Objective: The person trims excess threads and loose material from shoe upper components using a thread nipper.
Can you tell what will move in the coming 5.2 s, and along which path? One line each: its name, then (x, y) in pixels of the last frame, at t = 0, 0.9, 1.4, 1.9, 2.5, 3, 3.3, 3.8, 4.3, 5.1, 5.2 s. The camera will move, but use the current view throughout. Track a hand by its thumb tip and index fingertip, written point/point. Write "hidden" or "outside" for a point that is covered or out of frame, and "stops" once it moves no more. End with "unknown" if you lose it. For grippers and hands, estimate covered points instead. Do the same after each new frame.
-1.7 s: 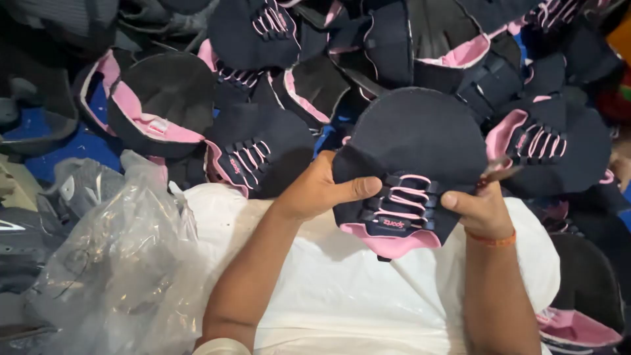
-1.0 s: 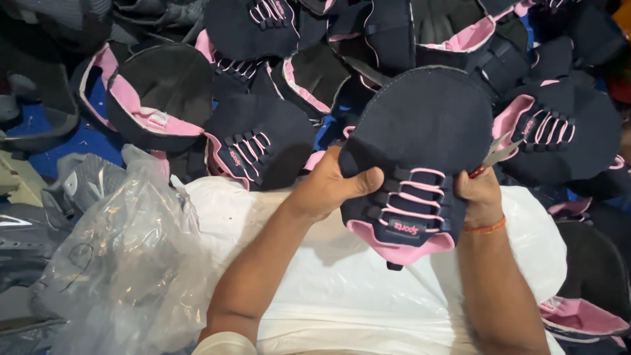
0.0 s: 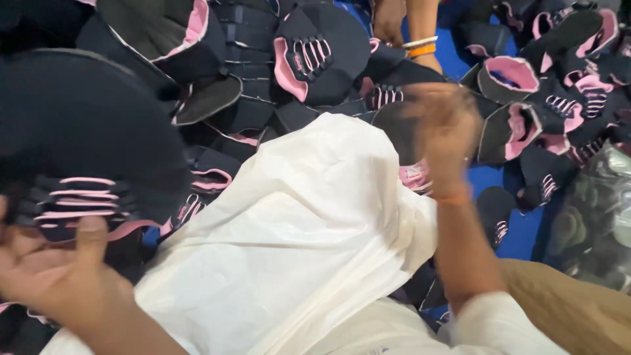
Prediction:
metal thread nipper: hidden (306, 86) (333, 94) (360, 102) (390, 111) (438, 202) (438, 206) (438, 213) (406, 115) hidden hidden
navy shoe upper with pink laces: (84, 148) (69, 161) (3, 192) outside outside (24, 251) outside outside outside (32, 201) (73, 181)
navy shoe upper with pink laces: hidden hidden hidden hidden (356, 109) (356, 109) (356, 109) (356, 109) (369, 102) (410, 66) (410, 66)
left hand: (104, 218)/(34, 214) (80, 218)/outside (42, 245)/outside (18, 278)/outside (13, 290)/outside (3, 305)/outside outside (8, 277)/outside (7, 274)/outside (57, 255)/outside (84, 243)/(13, 246)
right hand: (431, 94)/(417, 97) (310, 87)/(307, 89) (378, 145)/(378, 133) (359, 100)/(360, 98) (379, 115)/(377, 108) (429, 205)/(441, 200) (423, 237)/(432, 224) (435, 221)/(445, 217) (382, 109)/(389, 104) (364, 131)/(348, 106) (272, 156)/(256, 113)

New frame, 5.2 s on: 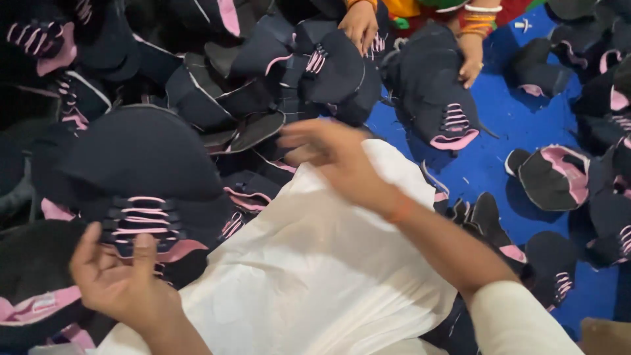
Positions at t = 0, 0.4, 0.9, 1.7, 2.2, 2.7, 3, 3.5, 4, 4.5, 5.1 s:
metal thread nipper: hidden hidden (302, 143) (308, 151) (313, 146) (316, 142) (317, 153) (299, 144) (285, 144) (244, 224) (247, 222)
navy shoe upper with pink laces: (143, 182) (196, 188) (244, 167) (241, 166) (245, 165) (263, 169) (254, 169) (235, 176) (215, 187) (202, 173) (206, 171)
left hand: (146, 233)/(97, 230) (158, 235)/(144, 228) (124, 245)/(122, 232) (221, 224)/(198, 210) (220, 232)/(203, 216) (178, 236)/(169, 231) (230, 229)/(197, 199) (224, 238)/(211, 229) (202, 224)/(176, 212) (200, 233)/(167, 214) (210, 234)/(177, 210)
right hand: (302, 166)/(290, 129) (226, 209)/(216, 162) (270, 164)/(267, 145) (277, 163)/(278, 140) (284, 159)/(284, 138) (298, 148)/(288, 141) (291, 161)/(282, 132) (272, 153)/(276, 151) (280, 161)/(286, 137) (249, 242)/(241, 215) (249, 237)/(246, 210)

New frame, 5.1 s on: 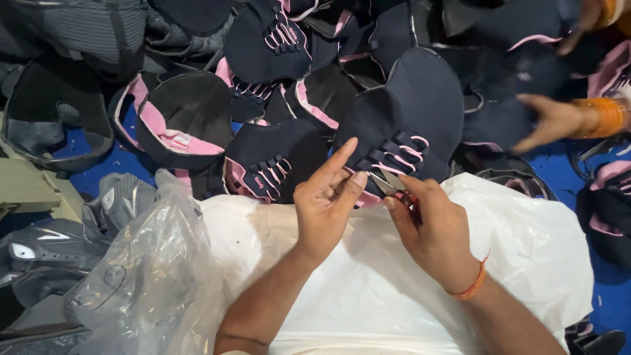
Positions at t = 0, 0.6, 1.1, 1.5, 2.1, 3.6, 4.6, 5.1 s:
metal thread nipper: (394, 188) (393, 186) (394, 183) (390, 182) (391, 184) (395, 185) (487, 164) (473, 148)
navy shoe upper with pink laces: (402, 123) (402, 122) (403, 121) (401, 118) (402, 119) (393, 125) (415, 133) (396, 177)
left hand: (364, 178)/(353, 140) (362, 177)/(352, 141) (362, 175)/(354, 138) (360, 174)/(348, 139) (365, 179)/(354, 143) (351, 170)/(345, 136) (342, 158)/(343, 143) (351, 223)/(377, 183)
right hand: (386, 202)/(403, 178) (389, 204)/(407, 182) (389, 199)/(407, 179) (386, 195)/(402, 183) (392, 197)/(406, 183) (394, 198)/(404, 188) (438, 171)/(443, 140) (447, 150)/(440, 146)

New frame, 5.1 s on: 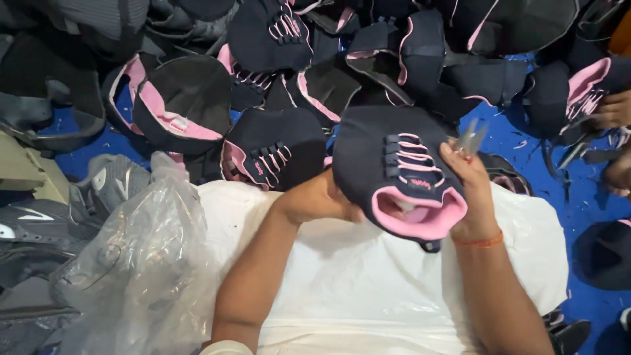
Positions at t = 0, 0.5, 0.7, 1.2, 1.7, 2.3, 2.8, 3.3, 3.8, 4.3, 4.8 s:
metal thread nipper: (470, 144) (463, 141) (480, 142) (468, 167) (463, 152) (479, 159) (508, 151) (536, 143) (564, 136) (480, 155) (448, 162)
navy shoe upper with pink laces: (396, 170) (388, 147) (403, 139) (375, 167) (387, 145) (406, 151) hidden hidden hidden hidden hidden
navy shoe upper with pink laces: (422, 51) (422, 51) (422, 51) (422, 51) (422, 51) (422, 51) (422, 51) (422, 51) (507, 90) (395, 140) (395, 162)
left hand: (352, 213)/(378, 175) (355, 151)/(367, 127) (352, 155)/(356, 136) (345, 165)/(347, 138) (374, 200)/(378, 196) (381, 201)/(374, 204) (308, 124)/(303, 104) (385, 85)/(373, 69) (426, 147)/(442, 132) (352, 191)/(362, 164) (371, 198)/(379, 166)
right hand: (445, 145)/(439, 141) (466, 140)/(449, 156) (482, 141)/(452, 151) (434, 176)/(430, 163) (467, 155)/(430, 151) (451, 159)/(437, 142) unknown

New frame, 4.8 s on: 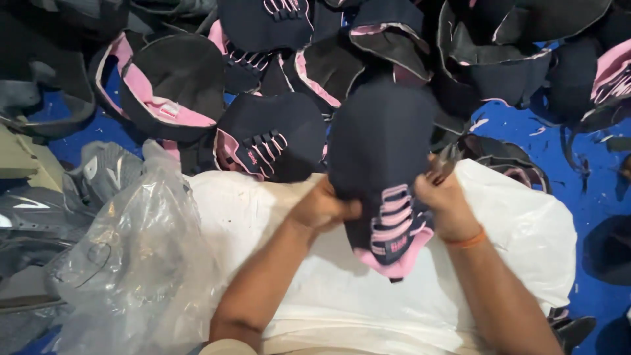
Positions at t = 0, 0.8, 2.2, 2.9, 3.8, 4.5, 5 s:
metal thread nipper: (443, 166) (450, 163) (505, 158) (511, 162) (490, 170) (459, 187) (470, 180)
navy shoe upper with pink laces: (385, 177) (375, 151) (387, 151) (391, 153) (379, 157) (361, 176) (364, 169)
left hand: (360, 206)/(370, 170) (376, 197)/(391, 191) (352, 201)/(370, 198) (361, 202)/(378, 192) (375, 208)/(368, 194) (363, 190)/(355, 183) (366, 197)/(361, 184)
right hand: (418, 180)/(410, 151) (407, 169)/(403, 150) (456, 163)/(454, 131) (464, 167)/(463, 133) (447, 180)/(440, 155) (422, 201)/(420, 197) (430, 191)/(424, 177)

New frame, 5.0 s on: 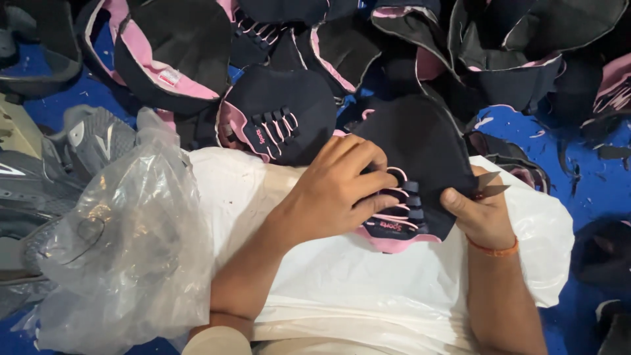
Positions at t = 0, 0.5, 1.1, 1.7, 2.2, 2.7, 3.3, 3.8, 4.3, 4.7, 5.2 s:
metal thread nipper: (487, 187) (482, 177) (496, 170) (518, 163) (533, 178) (432, 179) (496, 179) (504, 172) (525, 168) (500, 183) (450, 202)
navy shoe upper with pink laces: (409, 173) (409, 170) (416, 159) (433, 154) (432, 164) (386, 180) (406, 162) (407, 162) (426, 147) (446, 119) (425, 101)
left hand: (391, 198)/(390, 185) (388, 182)/(388, 168) (395, 197)/(396, 185) (385, 169)/(382, 145) (376, 220)/(390, 170) (362, 221)/(391, 185) (343, 156)/(359, 158) (361, 193)/(375, 154) (366, 155)/(347, 126) (380, 168)/(361, 118) (375, 162)/(365, 119)
right hand: (445, 194)/(438, 179) (444, 183)/(437, 154) (455, 172)/(450, 142) (481, 163)/(476, 124) (492, 181)/(483, 138) (411, 179)/(401, 167) (470, 180)/(452, 142) (468, 172)/(459, 156) (492, 162)/(488, 131) (480, 166)/(488, 139) (437, 196)/(458, 174)

